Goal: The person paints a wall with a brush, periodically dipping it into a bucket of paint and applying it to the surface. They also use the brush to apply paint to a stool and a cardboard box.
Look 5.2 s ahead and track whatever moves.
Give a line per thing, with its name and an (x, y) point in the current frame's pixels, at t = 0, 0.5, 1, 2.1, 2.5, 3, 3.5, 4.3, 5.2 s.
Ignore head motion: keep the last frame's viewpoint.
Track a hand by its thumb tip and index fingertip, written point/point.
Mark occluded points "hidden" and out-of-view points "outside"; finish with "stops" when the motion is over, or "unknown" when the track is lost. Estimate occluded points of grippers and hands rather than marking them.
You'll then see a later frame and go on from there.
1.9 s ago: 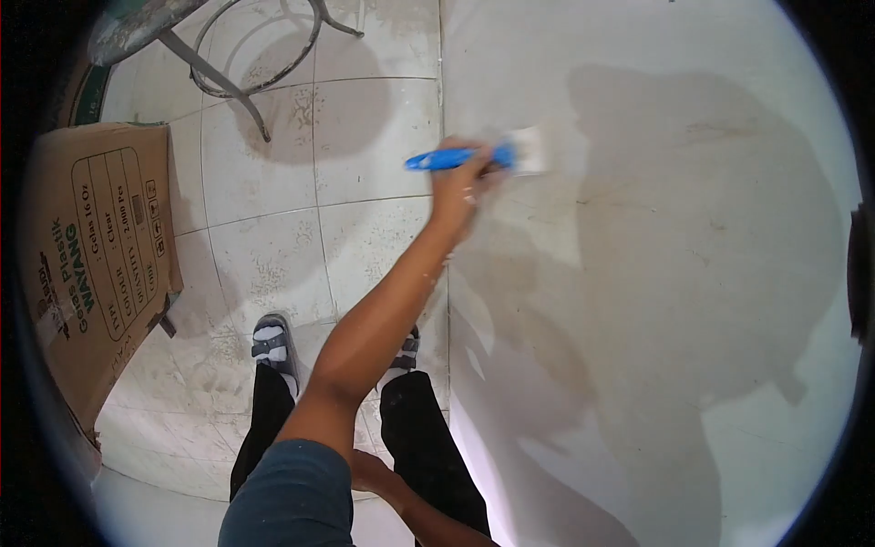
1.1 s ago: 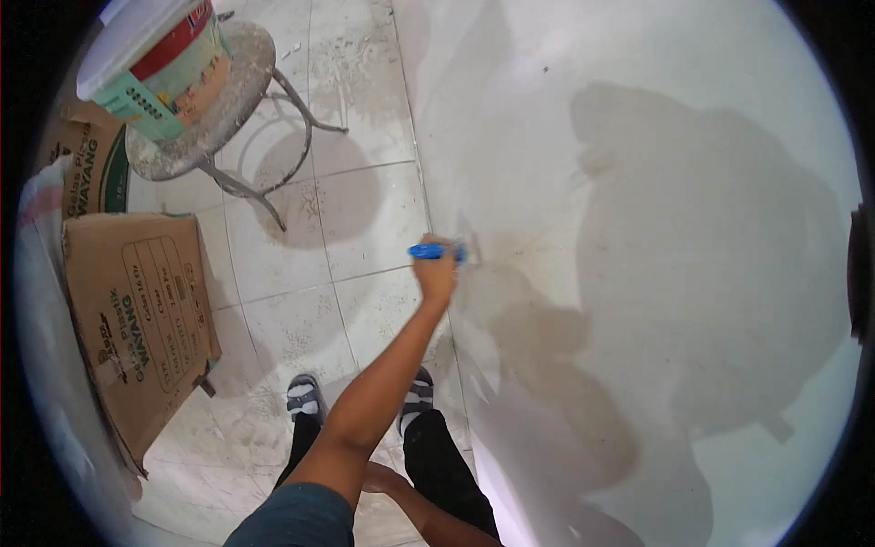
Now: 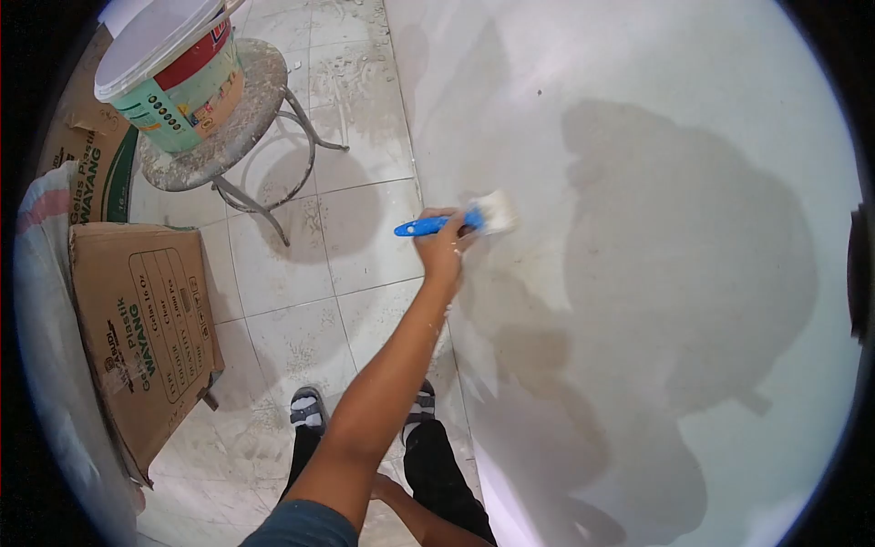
blue-handled paintbrush: (458, 220) (509, 189) (531, 188) (431, 274) (435, 270) (416, 219) (410, 207) (406, 212) hidden
left hand: (469, 213)/(462, 211) (509, 182)/(497, 180) (530, 177)/(518, 177) (433, 269)/(429, 266) (435, 265)/(432, 269) (423, 216)/(420, 217) (410, 205)/(410, 206) (413, 210)/(412, 213) unknown
right hand: (342, 482)/(339, 479) (338, 481)/(338, 472) (347, 482)/(341, 469) (356, 495)/(354, 479) (365, 494)/(366, 486) (375, 490)/(380, 481) (385, 471)/(387, 465) (375, 464)/(380, 468) (375, 498)/(373, 499)

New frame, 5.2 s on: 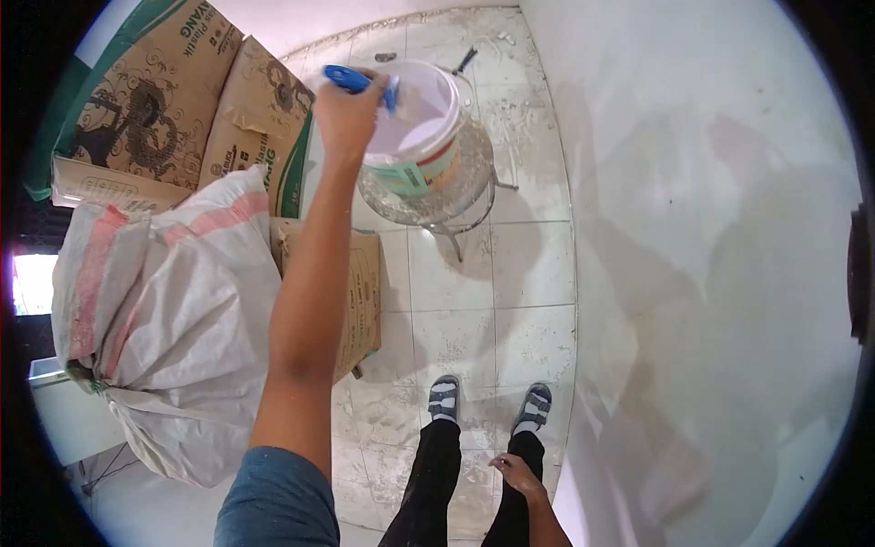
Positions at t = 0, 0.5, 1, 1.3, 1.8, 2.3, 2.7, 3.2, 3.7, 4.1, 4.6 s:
blue-handled paintbrush: (377, 89) (395, 109) (302, 126) (295, 146) (518, 334) (517, 340) (567, 349) (595, 356) (601, 398) (572, 376) (575, 378)
left hand: (385, 81)/(375, 83) (393, 105)/(378, 102) (282, 133)/(287, 127) (268, 168)/(282, 160) (490, 341)/(508, 337) (514, 339)/(519, 333) (565, 348)/(564, 345) (603, 356)/(603, 354) (606, 397)/(607, 396) (585, 377)/(588, 377) (585, 380)/(585, 379)
right hand: (495, 463)/(491, 465) (505, 489)/(501, 490) (503, 488)/(497, 486) (513, 496)/(508, 496) (500, 495)/(497, 494) (482, 482)/(485, 484) (482, 491)/(485, 488) (487, 481)/(489, 476) (496, 484)/(494, 475) (483, 487)/(487, 477) (485, 473)/(488, 475)

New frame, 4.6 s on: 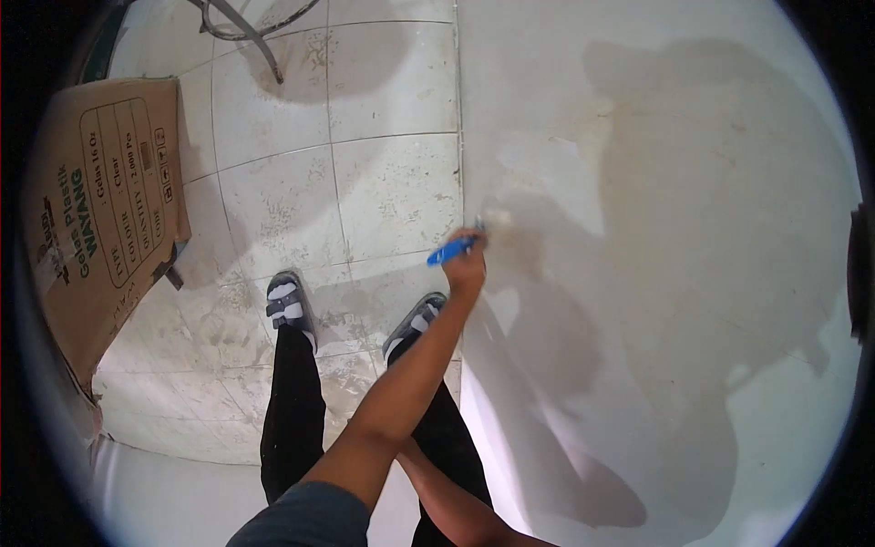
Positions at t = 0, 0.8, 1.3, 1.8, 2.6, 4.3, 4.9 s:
blue-handled paintbrush: (469, 241) (496, 210) (536, 202) (546, 238) (470, 217) (519, 231) (496, 129)
left hand: (488, 244)/(487, 242) (502, 199)/(500, 197) (546, 191)/(537, 182) (548, 225)/(549, 221) (485, 221)/(485, 223) (545, 243)/(548, 240) (525, 128)/(522, 129)
right hand: (350, 413)/(357, 410) (350, 421)/(351, 412) (354, 429)/(356, 410) (344, 425)/(345, 405) (349, 423)/(352, 403) (403, 472)/(404, 457) (424, 476)/(436, 473)

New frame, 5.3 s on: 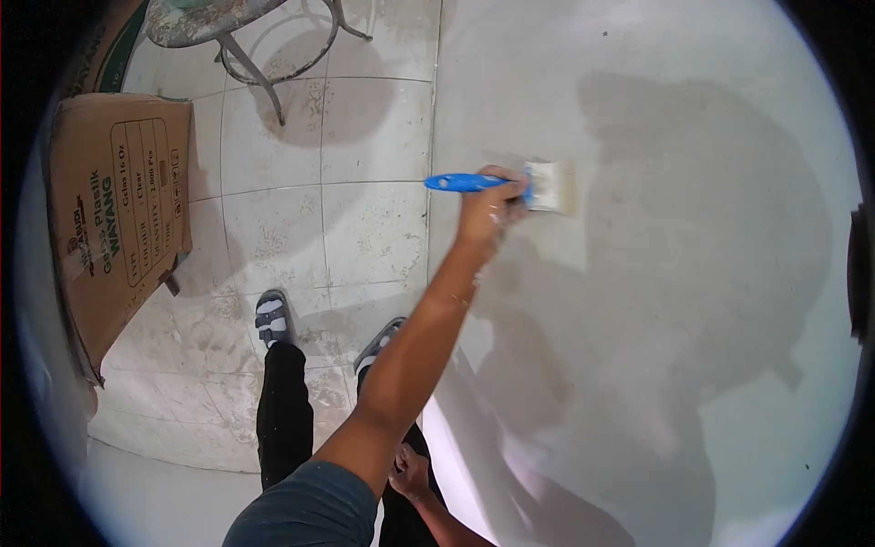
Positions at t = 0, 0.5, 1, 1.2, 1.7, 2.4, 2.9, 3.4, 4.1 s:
blue-handled paintbrush: (502, 185) (547, 295) (523, 299) (504, 269) (554, 330) (456, 195) (477, 197) (500, 245) (419, 266)
left hand: (527, 180)/(517, 182) (551, 282)/(547, 284) (533, 289)/(527, 292) (522, 281)/(514, 278) (553, 320)/(550, 322) (475, 195)/(474, 198) (494, 192)/(485, 189) (496, 238)/(493, 234) (437, 267)/(434, 268)
right hand: (382, 457)/(392, 455) (375, 459)/(382, 450) (375, 462)/(387, 456) (375, 461)/(387, 457) (370, 471)/(375, 449) (369, 466)/(378, 452) (378, 456)/(391, 453) (385, 453)/(397, 452) (374, 464)/(387, 466)

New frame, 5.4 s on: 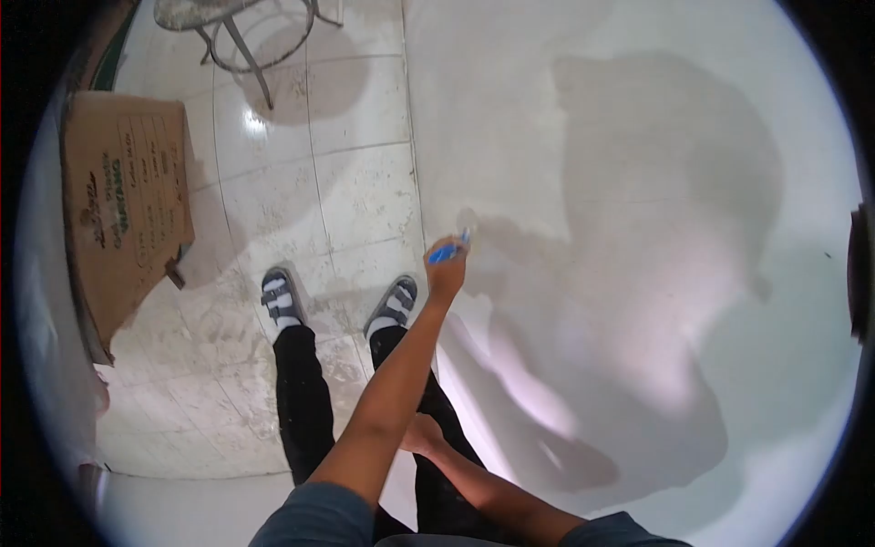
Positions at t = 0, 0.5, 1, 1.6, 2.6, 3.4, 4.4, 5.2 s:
blue-handled paintbrush: (454, 248) (223, 528) outside hidden hidden hidden hidden hidden
left hand: (453, 248)/(452, 247) (231, 522)/(229, 523) outside unknown
right hand: (388, 432)/(391, 420) (407, 447)/(414, 443) (369, 409)/(379, 403) unknown

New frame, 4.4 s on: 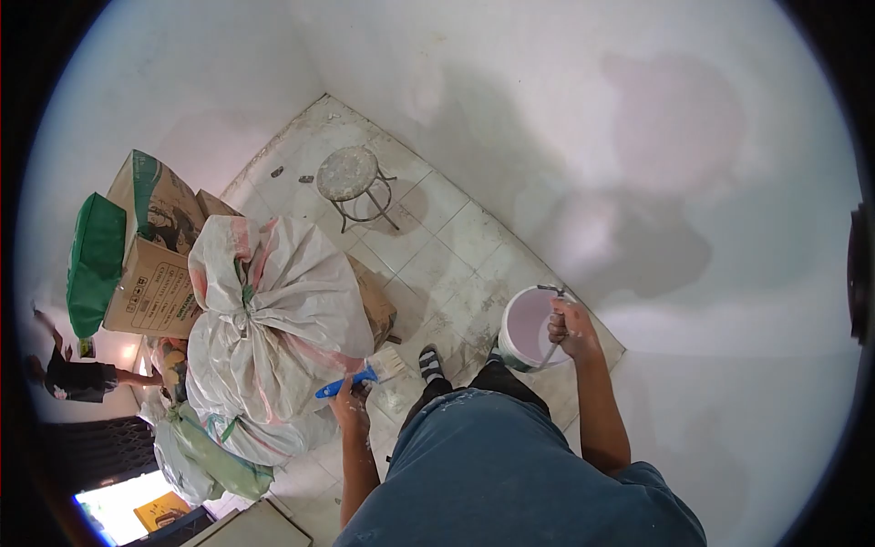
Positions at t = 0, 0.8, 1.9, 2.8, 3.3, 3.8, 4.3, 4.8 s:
blue-handled paintbrush: (361, 377) (439, 312) (467, 286) (444, 274) (455, 279) (496, 279) (476, 278) (412, 236)
plastic paint bucket: (537, 328) (487, 313) (482, 312) (516, 291) (547, 279) (567, 283) (582, 243) (577, 233)
left hand: (348, 378)/(351, 378) (435, 307)/(429, 304) (459, 292)/(461, 282) (410, 274)/(405, 265) (422, 294)/(416, 286) (491, 290)/(486, 287) (461, 274)/(467, 271) (403, 237)/(410, 230)
right hand: (554, 299)/(566, 313) (533, 265)/(532, 308) (499, 246)/(511, 294) (563, 221)/(560, 271) (590, 220)/(588, 262) (610, 233)/(611, 270) (618, 200)/(622, 229) (614, 209)/(620, 229)

